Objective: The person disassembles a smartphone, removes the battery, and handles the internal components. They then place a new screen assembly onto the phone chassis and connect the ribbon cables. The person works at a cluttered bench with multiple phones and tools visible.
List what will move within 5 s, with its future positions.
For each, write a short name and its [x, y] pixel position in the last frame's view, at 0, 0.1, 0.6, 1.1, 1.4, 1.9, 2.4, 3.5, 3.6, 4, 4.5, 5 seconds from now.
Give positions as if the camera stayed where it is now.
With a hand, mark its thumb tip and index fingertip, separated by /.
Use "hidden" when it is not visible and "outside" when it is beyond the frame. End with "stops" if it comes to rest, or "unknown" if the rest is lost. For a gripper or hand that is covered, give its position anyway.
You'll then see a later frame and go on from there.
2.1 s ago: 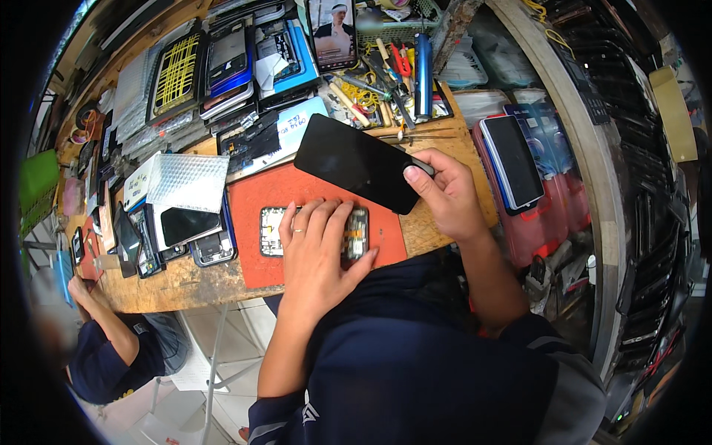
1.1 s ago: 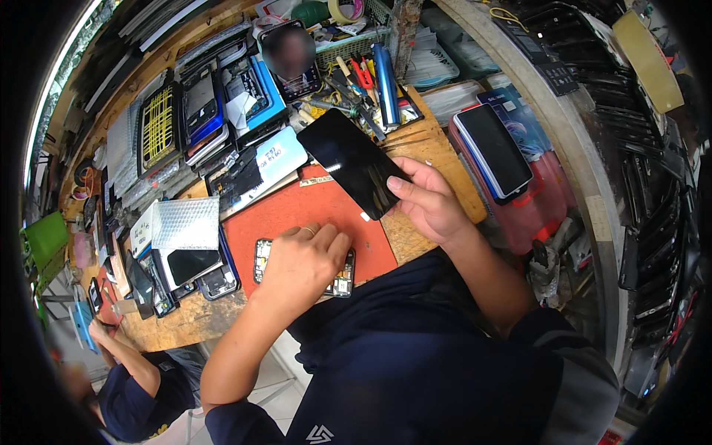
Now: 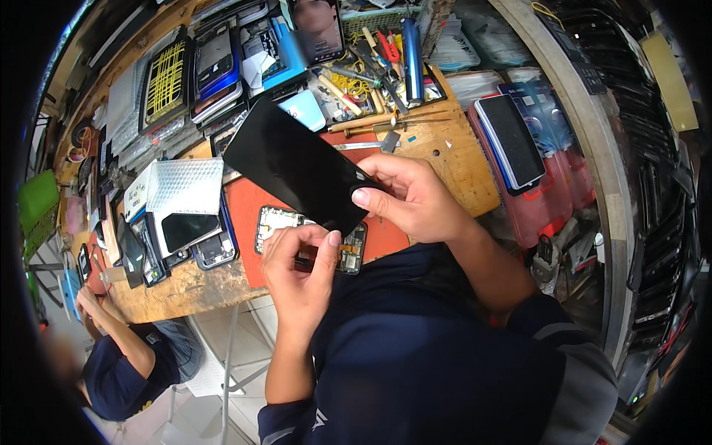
black phone screen assembly: [300, 167] [305, 180] [313, 195] stops
left hand: [329, 235]/[323, 243] [323, 246]/[318, 250] [350, 255]/[349, 237] [351, 259]/[348, 236] [351, 261]/[349, 237] [355, 259]/[349, 238] [350, 263]/[346, 239] [348, 262]/[342, 238] [347, 262]/[343, 238] [349, 259]/[348, 236] [351, 262]/[345, 242] [352, 259]/[348, 236]
right hand: [357, 198]/[345, 188] [351, 193]/[340, 186] [347, 188]/[338, 178] [349, 189]/[340, 181] [352, 189]/[343, 181] [353, 191]/[344, 183] stops

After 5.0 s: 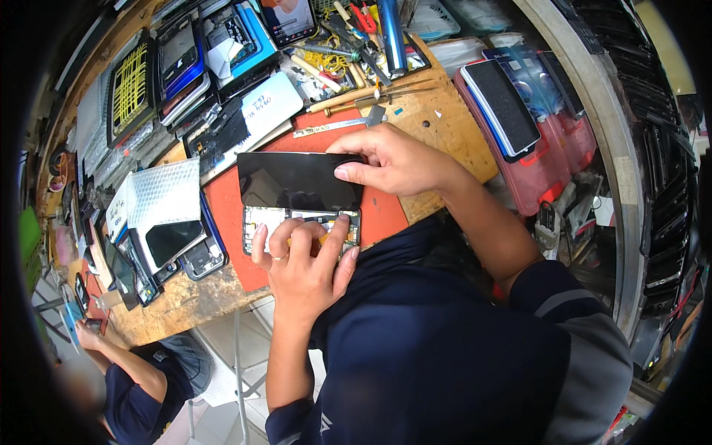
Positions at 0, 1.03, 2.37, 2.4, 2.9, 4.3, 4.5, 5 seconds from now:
left hand: [349, 247]/[341, 223] [351, 249]/[329, 229] [358, 249]/[338, 225] [359, 249]/[338, 225] [348, 250]/[339, 224] [358, 260]/[340, 220] [362, 258]/[341, 216] [353, 260]/[334, 225]
right hand: [339, 179]/[329, 166] [338, 179]/[328, 169] [350, 172]/[343, 150] [357, 177]/[350, 157] [369, 238]/[364, 224] [348, 199]/[349, 156] [341, 193]/[346, 151] [339, 174]/[344, 157]

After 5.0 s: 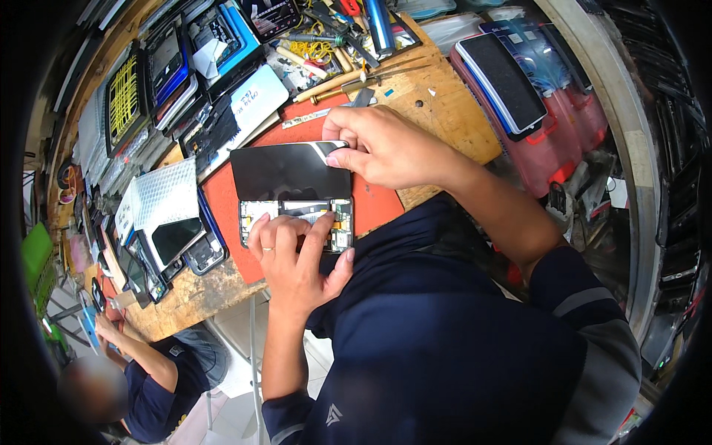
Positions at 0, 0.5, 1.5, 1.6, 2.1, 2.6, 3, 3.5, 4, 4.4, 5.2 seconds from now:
left hand: [352, 249]/[329, 214] [353, 244]/[334, 209] [358, 257]/[331, 217] [357, 256]/[332, 217] [323, 270]/[304, 253] [298, 256]/[291, 250] [325, 242]/[324, 230] [333, 225]/[336, 211] [343, 235]/[338, 217] [281, 277]/[275, 261] [282, 238]/[278, 212]
right hand: [332, 161]/[336, 144] [361, 191]/[363, 180] [372, 231]/[358, 210] [371, 232]/[358, 212] [369, 229]/[352, 209] [369, 226]/[349, 207] [371, 230]/[356, 207] [367, 229]/[355, 208] [366, 229]/[354, 208] [377, 223]/[347, 206] [385, 220]/[357, 207]

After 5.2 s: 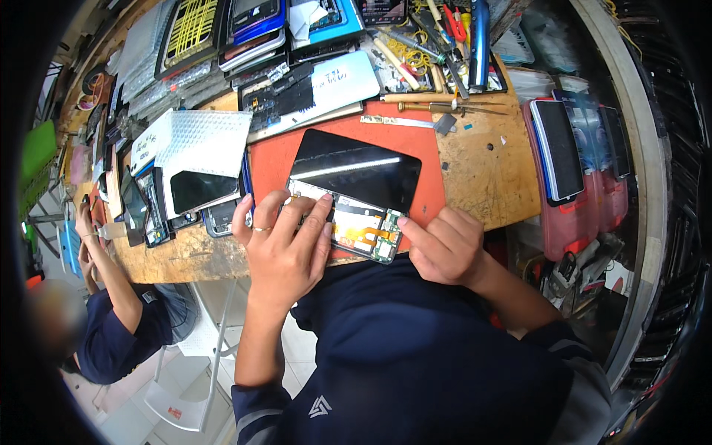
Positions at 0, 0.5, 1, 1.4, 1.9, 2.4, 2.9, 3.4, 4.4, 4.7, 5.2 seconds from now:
left hand: [318, 227]/[325, 201] [317, 218]/[324, 197] [298, 227]/[318, 203] [315, 246]/[321, 208] [329, 250]/[316, 208] [320, 233]/[317, 206] [327, 240]/[316, 208] [324, 235]/[315, 205] [308, 231]/[309, 208] [319, 231]/[324, 203] [307, 226]/[321, 200]

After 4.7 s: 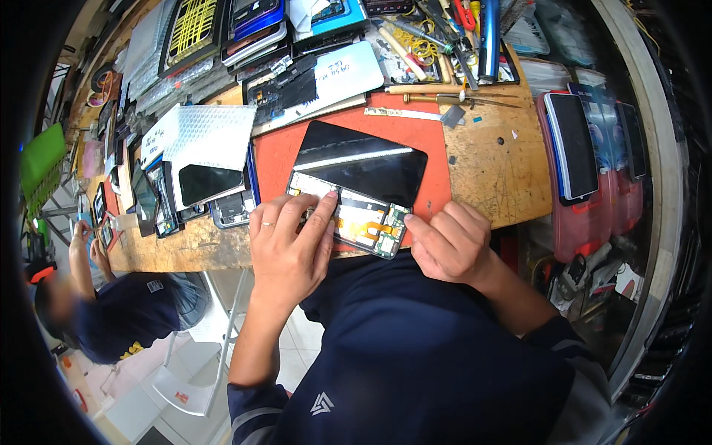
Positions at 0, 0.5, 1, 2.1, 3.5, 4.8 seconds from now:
left hand: [323, 224]/[328, 195] [312, 218]/[326, 192] [315, 240]/[319, 225] stops
right hand: [424, 235]/[415, 217] [423, 233]/[415, 217] [428, 227]/[417, 216] [439, 203]/[430, 194] [445, 211]/[441, 201] [439, 208]/[434, 200]

